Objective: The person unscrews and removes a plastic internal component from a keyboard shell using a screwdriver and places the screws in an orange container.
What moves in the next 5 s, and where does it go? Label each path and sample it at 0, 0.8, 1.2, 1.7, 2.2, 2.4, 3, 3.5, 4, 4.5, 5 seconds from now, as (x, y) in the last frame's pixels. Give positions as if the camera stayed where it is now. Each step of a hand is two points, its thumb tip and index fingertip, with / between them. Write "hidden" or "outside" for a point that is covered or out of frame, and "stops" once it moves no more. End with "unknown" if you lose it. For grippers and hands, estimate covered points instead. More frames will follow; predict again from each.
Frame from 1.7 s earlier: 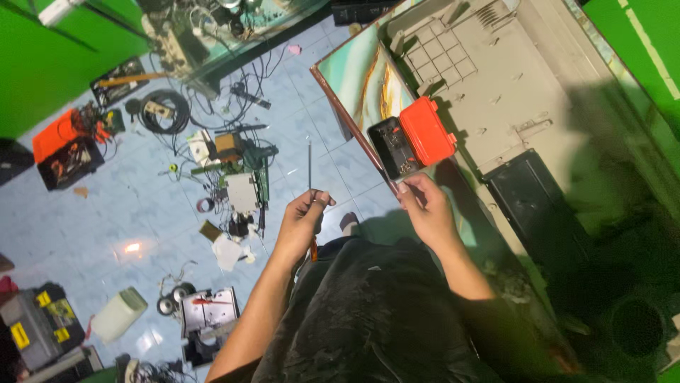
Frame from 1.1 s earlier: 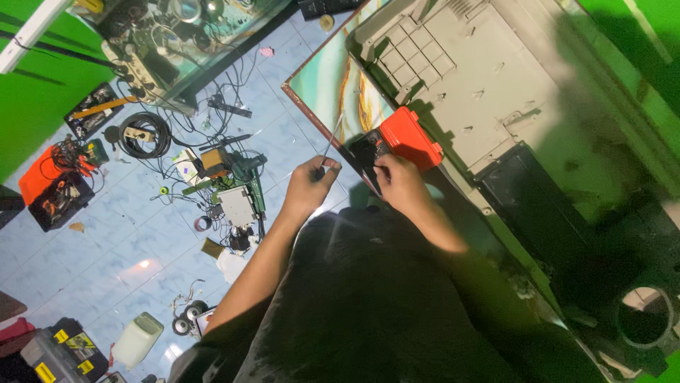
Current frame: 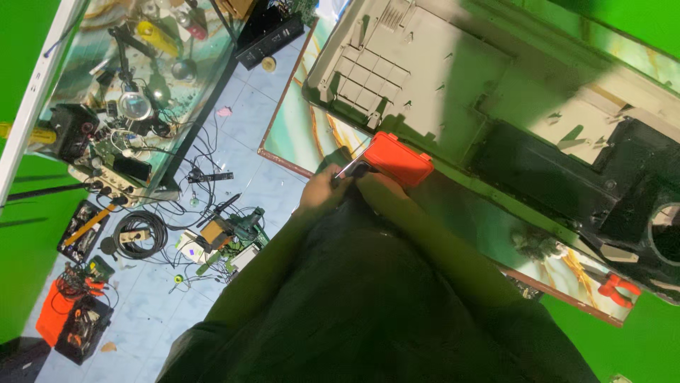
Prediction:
orange-handled screwdriver: (336, 176) (333, 175) (335, 189) (337, 209) (357, 206) (367, 199) (350, 192) (351, 240) (370, 302) (415, 340) outside
left hand: (350, 179)/(341, 178) (346, 178)/(335, 177) (336, 179)/(341, 193) (343, 199)/(349, 202) (356, 196)/(362, 193) (363, 193)/(370, 194) (340, 179)/(346, 183) (288, 158)/(291, 170) (318, 207)/(326, 207) (389, 251)/(397, 253) (466, 290)/(470, 286)
right hand: (359, 190)/(358, 187) (348, 179)/(350, 187) (360, 198)/(349, 189) (352, 203)/(350, 193) (373, 211)/(367, 194) (375, 202)/(368, 199) (359, 187)/(368, 164) (349, 192)/(349, 183) (354, 253)/(352, 250) (416, 317)/(422, 298) (507, 380)/(511, 367)

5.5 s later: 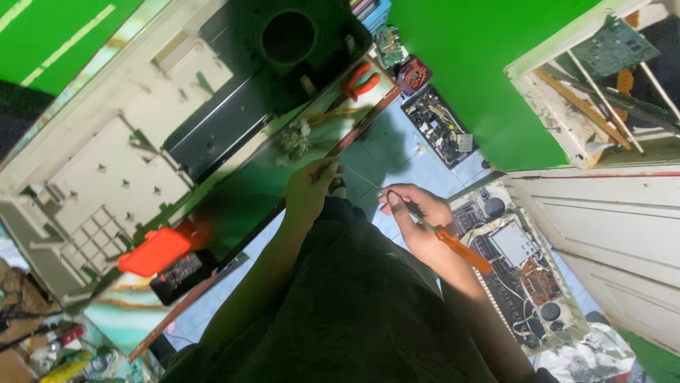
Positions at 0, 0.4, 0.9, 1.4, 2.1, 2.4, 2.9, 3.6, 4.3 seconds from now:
orange-handled screwdriver: (423, 221) (417, 184) (425, 154) (495, 56) outside outside outside outside outside
left hand: (333, 168)/(337, 161) (329, 145)/(332, 138) (333, 120)/(334, 114) (378, 78)/(375, 72) (376, 13)/(371, 6) outside outside outside outside
right hand: (390, 199)/(384, 193) (381, 165)/(376, 159) (388, 144)/(385, 133) (446, 57)/(437, 56) outside outside outside outside outside

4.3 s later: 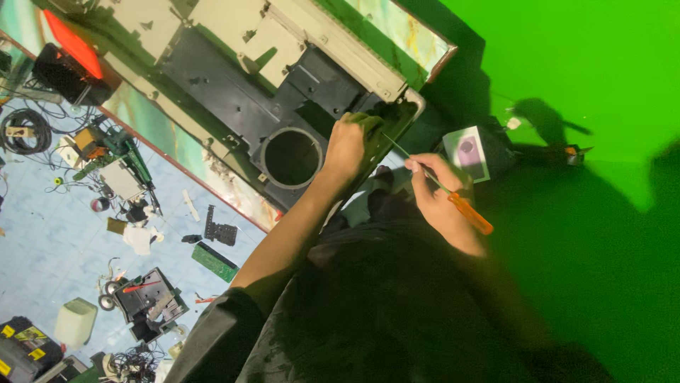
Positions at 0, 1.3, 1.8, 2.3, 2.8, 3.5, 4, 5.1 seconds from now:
orange-handled screwdriver: (442, 186) (428, 172) (437, 167) (431, 163) (427, 159) (431, 160) (435, 160) (442, 158)
left hand: (379, 137)/(379, 120) (373, 134)/(380, 124) (373, 132)/(380, 122) (374, 128)/(372, 114) (372, 136)/(371, 118) (378, 123)/(386, 106) (379, 128)/(388, 111) (375, 127)/(382, 115)
right hand: (414, 164)/(413, 159) (408, 151)/(408, 144) (413, 147)/(411, 142) (411, 144)/(409, 139) (409, 144)/(408, 139) (410, 143)/(408, 137) (414, 142)/(413, 137) (420, 139)/(418, 136)

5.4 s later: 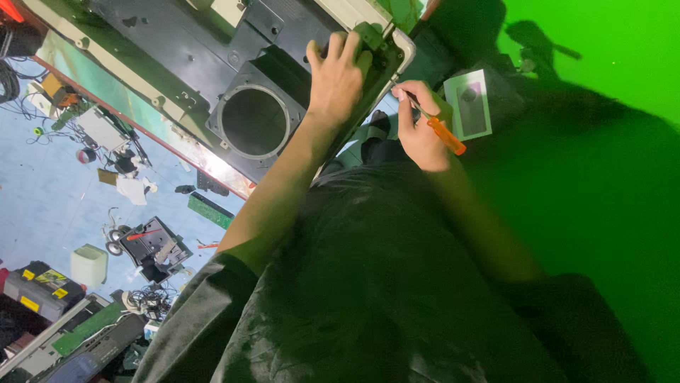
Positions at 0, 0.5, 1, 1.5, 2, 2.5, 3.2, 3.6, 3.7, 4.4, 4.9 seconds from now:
orange-handled screwdriver: (427, 115) (429, 115) (430, 117) (430, 102) (404, 64) (399, 55) (388, 31) (373, 16) (364, 16) (362, 29) (352, 57)
left hand: (357, 76)/(364, 57) (359, 76)/(356, 67) (351, 60)/(351, 49) (363, 66)/(360, 56) (371, 61)/(371, 57) (372, 72)/(373, 57) (372, 76)/(377, 61) (364, 62)/(368, 47) (360, 54)/(362, 39) (354, 57)/(359, 40) (350, 58)/(362, 41)
right hand: (402, 93)/(400, 88) (402, 92)/(399, 89) (404, 92)/(403, 86) (401, 87)/(400, 88) (379, 74)/(376, 52) (373, 64)/(374, 53) (374, 62)/(378, 32) (387, 44)/(385, 39) (387, 46)/(385, 41) (395, 65)/(393, 49) (377, 64)/(379, 62)

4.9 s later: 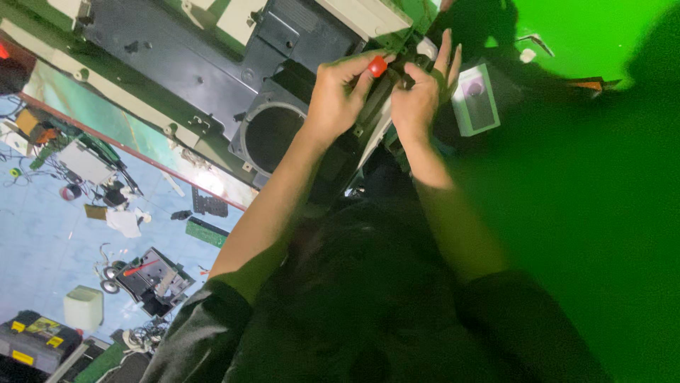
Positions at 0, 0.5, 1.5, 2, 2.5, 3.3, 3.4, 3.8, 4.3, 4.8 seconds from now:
orange-handled screwdriver: (377, 68) (374, 78) (386, 61) (383, 53) (382, 51) (423, 90) (426, 85) (422, 65) (425, 60) (425, 61)
left hand: (375, 69)/(387, 52) (374, 74)/(387, 57) (381, 69)/(388, 52) (381, 66)/(386, 52) (383, 67)/(389, 51) (388, 96)/(399, 85) (393, 93)/(401, 82) (392, 83)/(396, 74) (396, 80)/(400, 71) (397, 77)/(400, 68)
right hand: (394, 73)/(397, 71) (391, 69)/(398, 71) (398, 65)/(402, 67) (384, 74)/(402, 70) (390, 77)/(406, 61) (402, 101)/(405, 67) (405, 89)/(409, 71) (403, 74)/(413, 64) (403, 69)/(414, 61) (406, 72)/(415, 67)

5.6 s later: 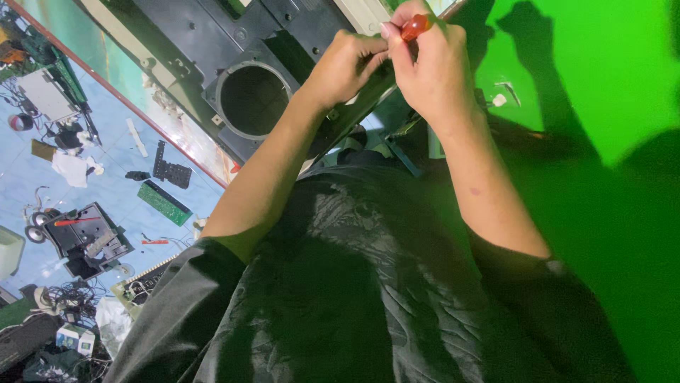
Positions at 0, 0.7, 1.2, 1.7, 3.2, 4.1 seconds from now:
orange-handled screwdriver: (406, 35) (405, 39) (407, 43) (409, 40) (386, 26) (431, 45)
left hand: (388, 58)/(393, 51) (388, 59)/(393, 50) (387, 60)/(391, 53) (390, 60)/(396, 49) (389, 53)/(392, 41) (358, 67)/(371, 43)
right hand: (387, 28)/(396, 25) (387, 35)/(395, 34) (390, 40)/(396, 36) (393, 36)/(399, 36) (388, 39)/(395, 14) (423, 37)/(440, 34)

